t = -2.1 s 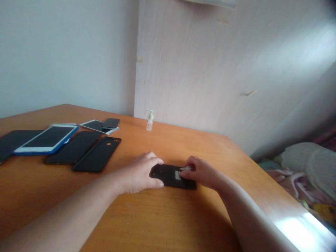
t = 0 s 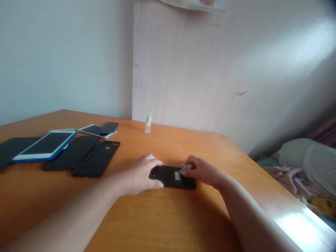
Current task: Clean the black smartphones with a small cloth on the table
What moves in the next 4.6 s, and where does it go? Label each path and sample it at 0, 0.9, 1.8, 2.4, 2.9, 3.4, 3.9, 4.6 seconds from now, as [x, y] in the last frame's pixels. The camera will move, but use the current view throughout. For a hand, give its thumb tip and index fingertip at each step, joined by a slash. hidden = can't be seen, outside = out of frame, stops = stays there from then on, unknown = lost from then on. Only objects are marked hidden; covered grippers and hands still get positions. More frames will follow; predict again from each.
small white cloth: [185, 168] [187, 167] [185, 167] [185, 172] [185, 175] [186, 171] [189, 170] hidden
right hand: [184, 174]/[186, 169] [182, 172]/[189, 153] [183, 175]/[192, 151] [185, 180]/[190, 151] [186, 185]/[187, 153] [188, 176]/[190, 157] [189, 173]/[190, 161] unknown

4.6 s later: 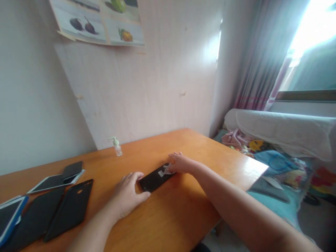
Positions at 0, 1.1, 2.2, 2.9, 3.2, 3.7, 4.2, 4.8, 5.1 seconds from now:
small white cloth: hidden [156, 188] [154, 185] [150, 186] [147, 187] [149, 182] [147, 186] [147, 181] [149, 180]
left hand: [147, 193]/[144, 177] [155, 198]/[151, 185] [156, 198]/[151, 186] [156, 197]/[151, 186] [156, 197]/[151, 187] [155, 197]/[150, 189] [155, 196]/[147, 187] [155, 194]/[148, 186] [155, 193]/[147, 186]

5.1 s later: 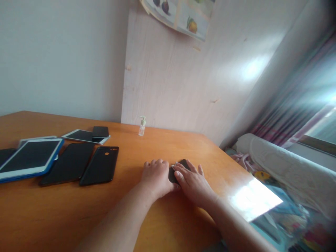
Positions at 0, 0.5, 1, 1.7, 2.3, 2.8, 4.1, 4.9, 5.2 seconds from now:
small white cloth: [174, 167] [174, 166] [178, 162] [177, 162] [181, 159] [177, 165] [180, 174] [184, 167] [184, 166]
right hand: [176, 176]/[171, 170] [177, 174]/[173, 167] [178, 170]/[176, 163] [178, 168]/[177, 162] [179, 167]/[178, 161] [180, 174]/[176, 165] [188, 185]/[180, 175] [188, 180]/[182, 171] [188, 178]/[180, 170]

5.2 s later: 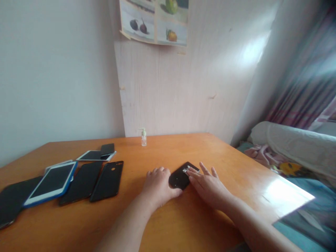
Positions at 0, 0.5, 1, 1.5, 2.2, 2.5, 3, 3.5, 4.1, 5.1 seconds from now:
small white cloth: [186, 171] [177, 177] [182, 166] [186, 170] [186, 171] [193, 174] [194, 172] [187, 166] [195, 171] [198, 170]
left hand: [180, 191]/[170, 181] [180, 189]/[170, 180] [181, 192]/[170, 181] [181, 192]/[171, 181] [178, 190]/[170, 180] [176, 189]/[169, 179] [174, 187]/[169, 177] [175, 185]/[171, 175] stops
right hand: [190, 183]/[184, 176] [182, 184]/[175, 178] [183, 174]/[178, 170] [189, 175]/[184, 171] [191, 175]/[185, 168] [199, 183]/[191, 176] [197, 185]/[188, 176] [189, 176]/[181, 171] [195, 181]/[186, 173] [198, 179]/[190, 172]

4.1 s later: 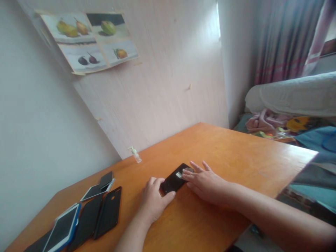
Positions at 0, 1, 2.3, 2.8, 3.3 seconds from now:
small white cloth: [185, 172] [188, 170] [188, 168] [185, 171] [179, 180]
right hand: [187, 183]/[179, 177] [190, 180]/[182, 175] [187, 181]/[181, 176] [186, 182]/[180, 175] [185, 191]/[177, 182]

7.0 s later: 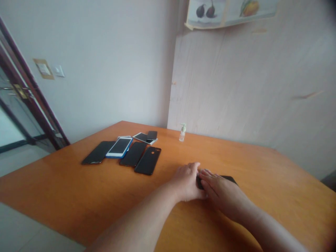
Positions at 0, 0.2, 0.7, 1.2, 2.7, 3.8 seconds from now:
right hand: [206, 185]/[200, 176] [209, 191]/[201, 183] [206, 187]/[199, 181] [206, 185]/[198, 181] [222, 182]/[220, 184] [211, 182]/[204, 177]

